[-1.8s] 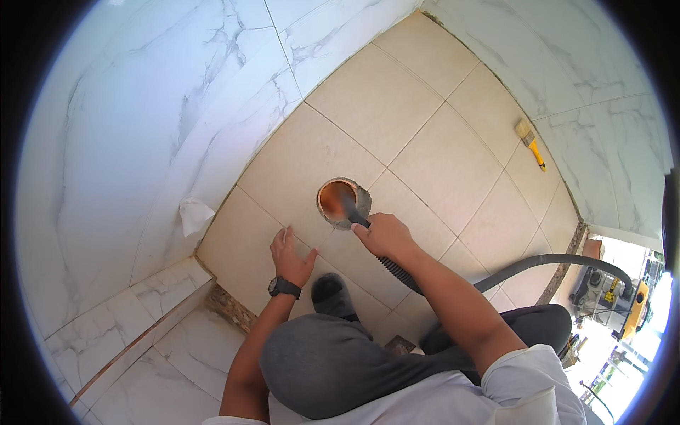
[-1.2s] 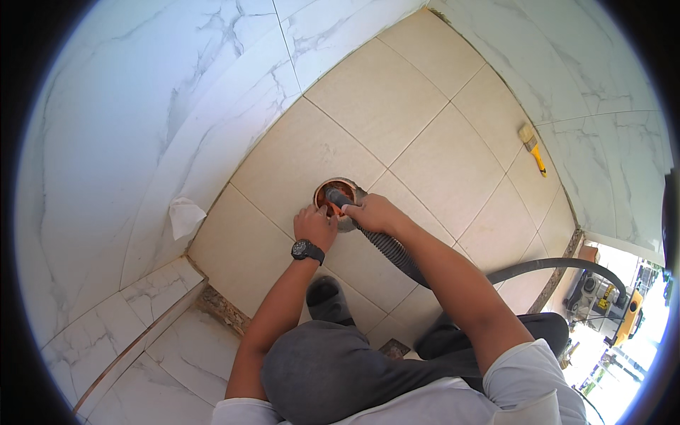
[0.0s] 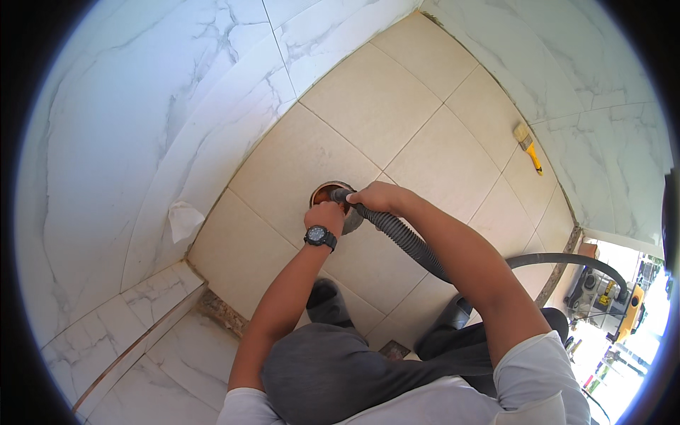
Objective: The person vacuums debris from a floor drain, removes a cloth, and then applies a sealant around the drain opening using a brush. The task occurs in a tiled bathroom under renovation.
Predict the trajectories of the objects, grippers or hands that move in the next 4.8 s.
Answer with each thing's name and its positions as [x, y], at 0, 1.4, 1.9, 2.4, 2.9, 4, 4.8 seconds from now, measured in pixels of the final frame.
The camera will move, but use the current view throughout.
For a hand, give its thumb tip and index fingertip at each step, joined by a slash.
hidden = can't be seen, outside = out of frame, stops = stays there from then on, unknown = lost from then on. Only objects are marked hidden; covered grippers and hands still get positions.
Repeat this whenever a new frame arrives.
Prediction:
gray vacuum hose with nozzle: [342, 195] [365, 229] [355, 208] [342, 208] [340, 209] [342, 208] [338, 198]
orange cloth: [324, 195] [334, 203] [329, 202] [327, 201] [329, 200] [326, 203] [328, 213]
left hand: [338, 211]/[332, 216] [322, 209]/[318, 206] [320, 199]/[316, 196] [320, 197]/[317, 195] [320, 195]/[318, 192] [314, 197]/[311, 194] [337, 237]/[338, 234]
right hand: [349, 199]/[363, 207] [381, 242]/[400, 239] [376, 213]/[382, 194] [357, 207]/[357, 189] [356, 210]/[359, 190] [354, 206]/[352, 190] [357, 206]/[364, 201]

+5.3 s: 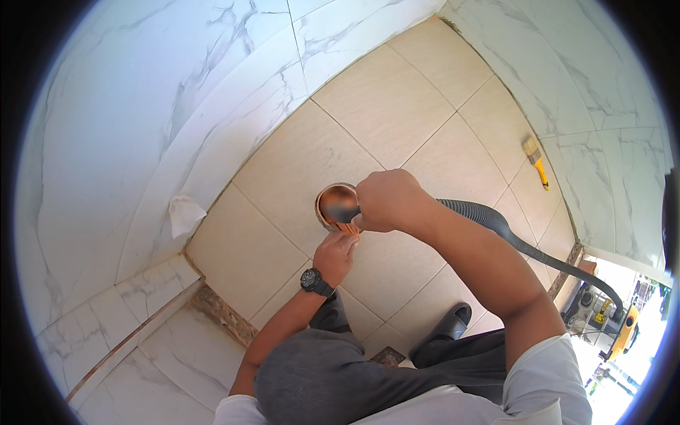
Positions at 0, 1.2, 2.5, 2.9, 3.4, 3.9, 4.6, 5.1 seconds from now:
gray vacuum hose with nozzle: [348, 214] [364, 197] [396, 227] [378, 228] [534, 226] [526, 260] [434, 217] [361, 224]
orange cloth: [340, 216] [337, 218] [324, 183] [438, 29] [517, 123] [565, 185] [567, 205] [567, 205]
left hand: [355, 244]/[356, 240] [337, 258]/[339, 252] [308, 136]/[301, 136] outside [557, 76]/[550, 71] [604, 180]/[599, 174] [305, 204]/[285, 189] [288, 287]/[255, 313]
right hand: [367, 220]/[380, 210] [371, 211]/[395, 213] [410, 232]/[429, 237] [385, 241]/[393, 246] [541, 244]/[527, 255] [529, 273]/[513, 283] [450, 239]/[442, 222] [377, 247]/[378, 224]

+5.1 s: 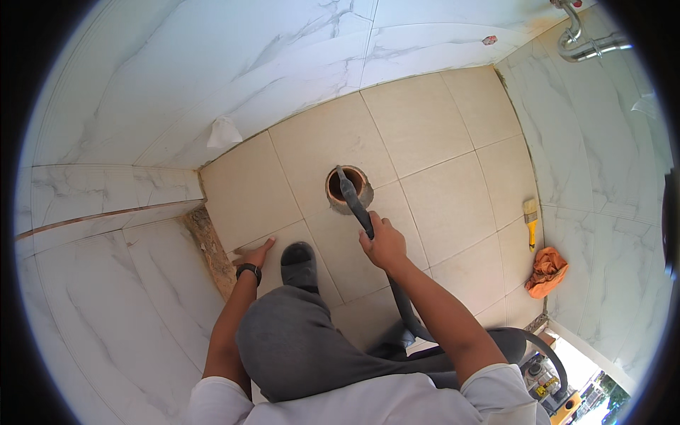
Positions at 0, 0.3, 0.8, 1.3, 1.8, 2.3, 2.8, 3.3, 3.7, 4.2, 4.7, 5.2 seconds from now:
gray vacuum hose with nozzle: [358, 208] [376, 201] [380, 196] [406, 174] [417, 182] [420, 210] [418, 200] [409, 206] [381, 190] [333, 221] [329, 234] [305, 182]
left hand: [272, 241]/[233, 254] [282, 235]/[235, 252] stops
right hand: [364, 232]/[372, 214] [390, 228]/[392, 205] [396, 218]/[398, 197] [409, 191]/[420, 186] [424, 203]/[435, 195] [424, 231]/[436, 226] [417, 220]/[429, 219] [408, 228]/[422, 221] [385, 209]/[397, 205] [345, 234]/[353, 220] [344, 248]/[354, 237] [314, 195]/[327, 187]

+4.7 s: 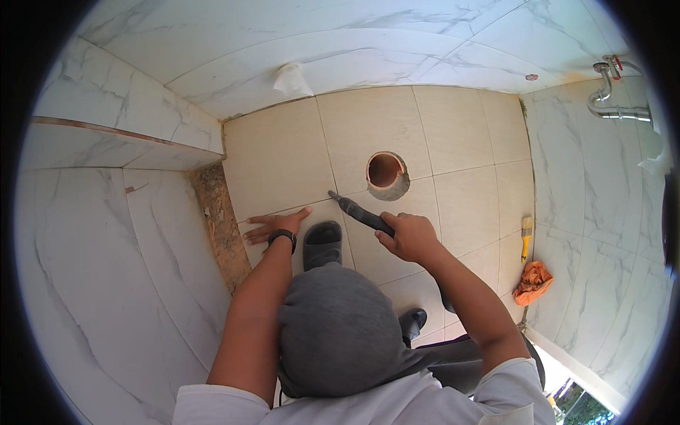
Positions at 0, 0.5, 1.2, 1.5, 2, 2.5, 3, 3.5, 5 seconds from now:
gray vacuum hose with nozzle: [365, 217] [352, 159] [366, 241] [364, 235] [366, 264] [370, 232] [367, 206] [432, 182] [389, 315]
right hand: [380, 233]/[389, 223] [360, 174]/[372, 169] [379, 257]/[388, 247] [374, 254]/[385, 246] [375, 286]/[387, 280] [375, 254]/[387, 253] [372, 222]/[383, 219] [430, 198]/[437, 205] [398, 336]/[407, 328]

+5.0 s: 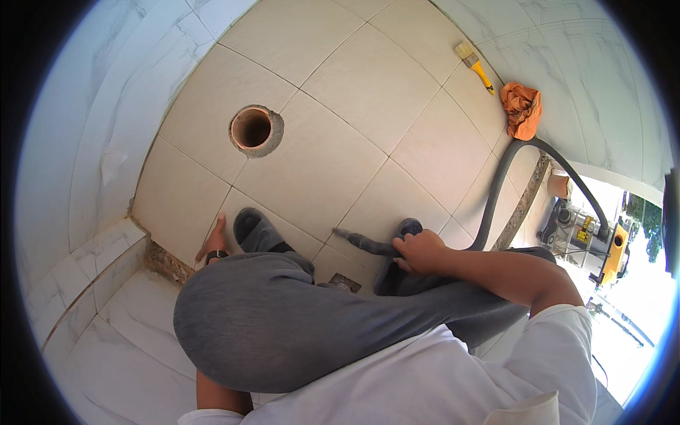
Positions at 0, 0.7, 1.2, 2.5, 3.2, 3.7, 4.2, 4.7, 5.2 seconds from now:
gray vacuum hose with nozzle: [374, 246] [401, 209] [434, 194] [407, 163] [320, 154] [290, 153] [285, 125] [272, 142] [269, 137]
left hand: [219, 217]/[190, 259] [220, 217]/[192, 255] [231, 210]/[187, 215] [250, 205]/[191, 200] [254, 204]/[194, 199] [261, 184]/[225, 170] [269, 186]/[267, 193] [263, 197]/[259, 201] [253, 183]/[257, 191]
right hand: [398, 262]/[403, 247] [416, 226]/[428, 216] [443, 216]/[453, 210] [419, 184]/[432, 177] [335, 169]/[352, 159] [301, 162]/[321, 153] [297, 132]/[315, 121] [283, 153]/[306, 156] [280, 149]/[300, 164]

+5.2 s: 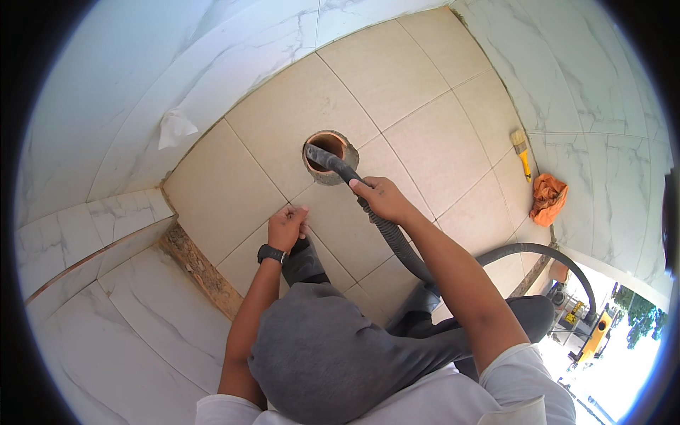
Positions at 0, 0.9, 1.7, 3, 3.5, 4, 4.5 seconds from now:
gray vacuum hose with nozzle: [342, 168] [355, 187] [362, 169] [358, 156] stops
left hand: [306, 204]/[304, 212] [312, 226]/[258, 183] [313, 224]/[257, 182] [315, 232]/[259, 191] unknown
right hand: [351, 184]/[362, 203] [367, 197]/[385, 210] [377, 173]/[386, 171] [370, 150]/[378, 150] [367, 145]/[381, 141] [369, 147]/[376, 132] [374, 150]/[382, 132]

